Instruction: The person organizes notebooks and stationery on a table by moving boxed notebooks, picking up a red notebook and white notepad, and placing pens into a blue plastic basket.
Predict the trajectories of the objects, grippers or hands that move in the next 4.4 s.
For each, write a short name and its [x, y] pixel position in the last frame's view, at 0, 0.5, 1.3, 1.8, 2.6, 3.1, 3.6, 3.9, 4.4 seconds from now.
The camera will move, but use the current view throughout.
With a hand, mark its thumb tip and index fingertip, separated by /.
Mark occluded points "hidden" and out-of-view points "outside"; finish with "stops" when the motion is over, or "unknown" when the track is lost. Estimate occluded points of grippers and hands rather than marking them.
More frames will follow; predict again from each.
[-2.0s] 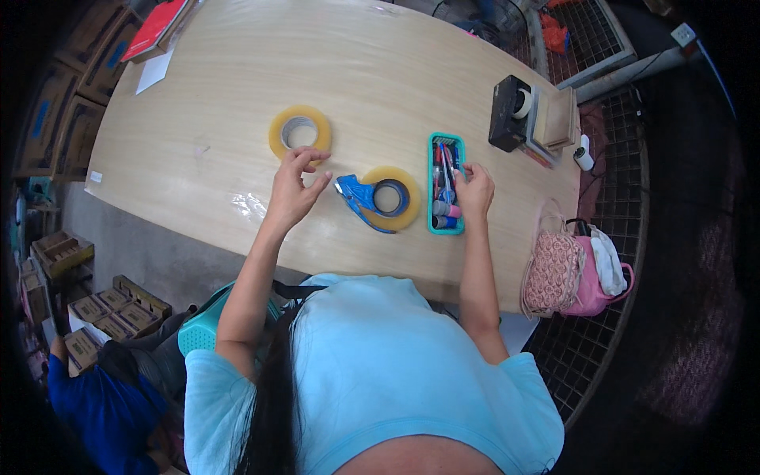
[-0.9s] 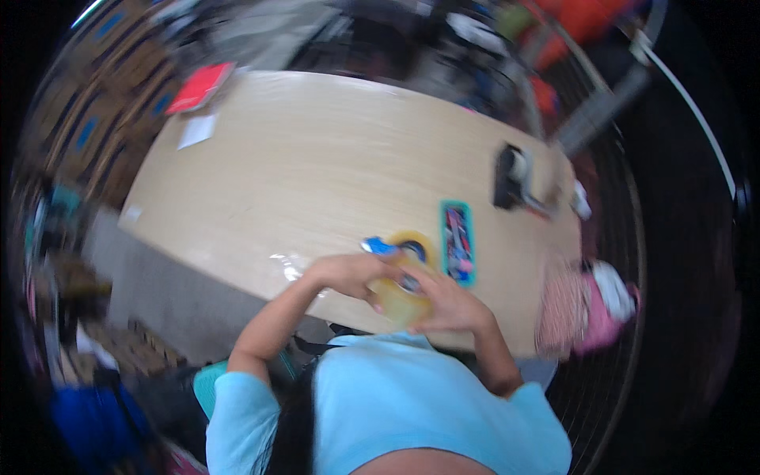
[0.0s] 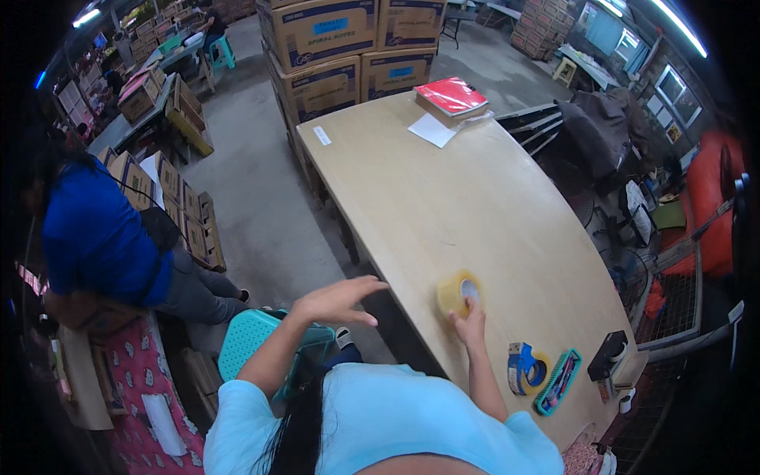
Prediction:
roll of clear packing tape: [460, 294] [473, 273] stops
white notepad: [433, 129] [433, 129] [423, 125] [415, 113] [456, 111] [454, 113] [459, 89] [442, 89] hidden
red math notebook: [451, 96] [451, 96] [451, 96] [451, 96] [450, 96] [451, 93] [448, 80] [454, 70] [449, 99]
left hand: [376, 326]/[386, 285] [251, 273]/[254, 236] [328, 99]/[339, 96] [413, 102]/[410, 111] [435, 113]/[448, 100] [441, 106]/[444, 109] [434, 78]/[435, 82] [437, 79]/[440, 82] [428, 96]/[424, 97]
right hand: [451, 313]/[463, 298] [440, 211]/[450, 206] [434, 148]/[439, 154] [414, 144]/[422, 146] [442, 147]/[450, 153] [441, 150]/[447, 156] [453, 125]/[466, 129] [448, 107]/[453, 110] [455, 125]/[457, 131]

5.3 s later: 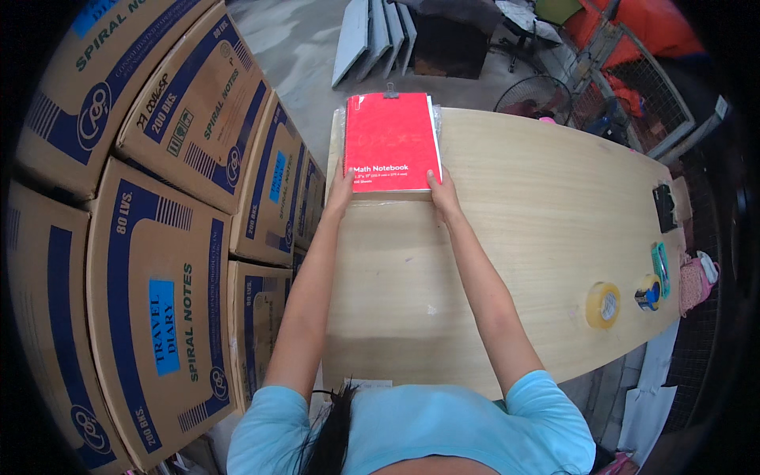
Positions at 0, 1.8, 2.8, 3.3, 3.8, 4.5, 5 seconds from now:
right hand: [428, 169]/[432, 162] [516, 418]/[523, 409] [500, 419]/[500, 420] [499, 427]/[499, 427] [546, 417]/[543, 418] [598, 383]/[595, 383] [657, 319]/[654, 321]

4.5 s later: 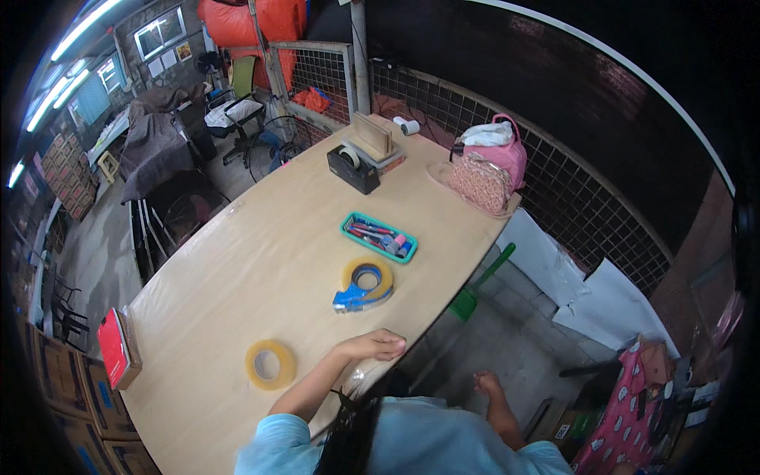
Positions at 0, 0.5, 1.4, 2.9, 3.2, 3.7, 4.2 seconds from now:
teal plastic basket of pens: [379, 237] [379, 237] [379, 237] [379, 237] [379, 237] [379, 237] [386, 222]
black desktop tape dispenser: [353, 167] [353, 167] [353, 167] [353, 167] [351, 162] [393, 148] [397, 151]
plastic case with cardboard pieces: [375, 141] [375, 141] [370, 150] [426, 136] stops
left hand: [395, 351]/[386, 358] [386, 313]/[381, 309] [361, 362]/[320, 368] [370, 354]/[325, 363] [369, 352]/[325, 359] [374, 345]/[329, 344] [369, 290]/[341, 306]
right hand: [472, 375]/[473, 374] [462, 268]/[464, 271] [401, 159]/[399, 161] [448, 151]/[455, 153] [356, 184]/[371, 168] [404, 161]/[414, 147] [397, 222]/[398, 218]

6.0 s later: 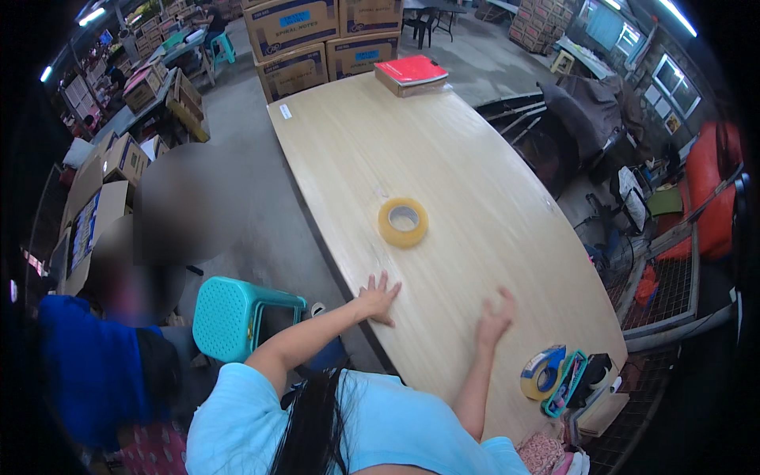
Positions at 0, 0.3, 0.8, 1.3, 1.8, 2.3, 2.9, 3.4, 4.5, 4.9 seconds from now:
roll of clear packing tape: [403, 222] [403, 222] [409, 220] [432, 246] [498, 389] [512, 333] [363, 182] [340, 103] hidden hidden
left hand: [393, 326]/[399, 286] [334, 269]/[346, 244] [266, 214]/[279, 189] [278, 201]/[293, 176] [290, 215]/[308, 187] [343, 261]/[361, 227] [300, 209]/[309, 184] [205, 170]/[201, 157] [176, 119]/[172, 118] [170, 105]/[168, 104]
right hand: [486, 304]/[503, 290] [391, 247]/[408, 226] [387, 236]/[400, 226] [412, 264]/[430, 257] [479, 376]/[493, 388] [487, 330]/[504, 335] [365, 202]/[375, 190] [340, 105]/[348, 108] [194, 133]/[189, 135] [218, 125]/[220, 125]

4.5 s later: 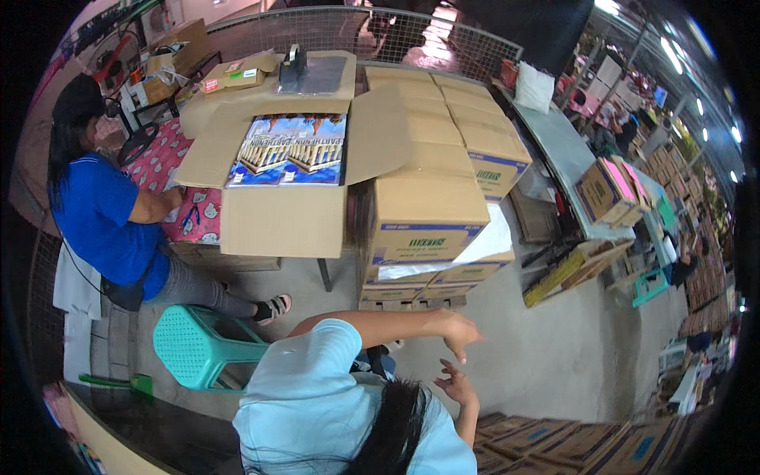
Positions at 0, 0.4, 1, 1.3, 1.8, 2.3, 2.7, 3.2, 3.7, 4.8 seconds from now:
left hand: [457, 364]/[481, 340] [526, 320]/[539, 303] [631, 346]/[629, 345] [664, 332]/[662, 333] [696, 305]/[698, 305] [707, 309]/[709, 310] [706, 302]/[708, 313] [714, 293]/[712, 298] [717, 300]/[716, 305] [663, 313]/[658, 311]
right hand: [438, 380]/[446, 364] [490, 375]/[493, 374] [533, 423]/[530, 426] [584, 389]/[581, 392] [613, 366]/[609, 370] [637, 369]/[634, 371] [664, 348]/[662, 349] [653, 363]/[651, 365] [662, 346]/[662, 348] [625, 291]/[623, 290]

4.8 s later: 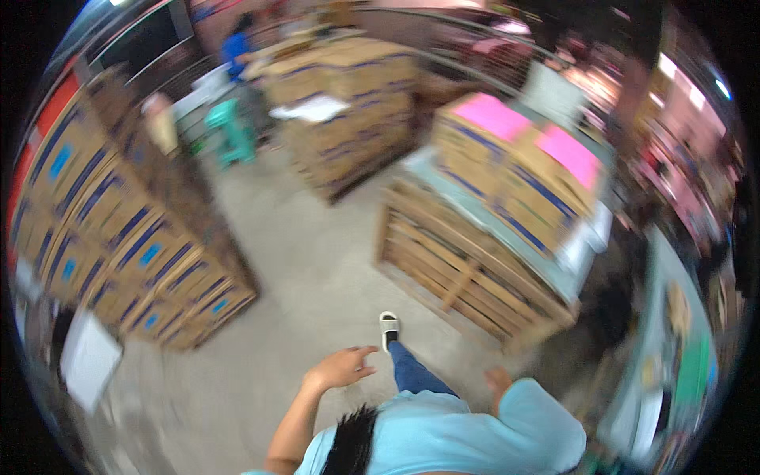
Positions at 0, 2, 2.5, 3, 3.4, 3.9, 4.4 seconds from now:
right hand: [472, 375]/[471, 372] [196, 40]/[193, 36] unknown

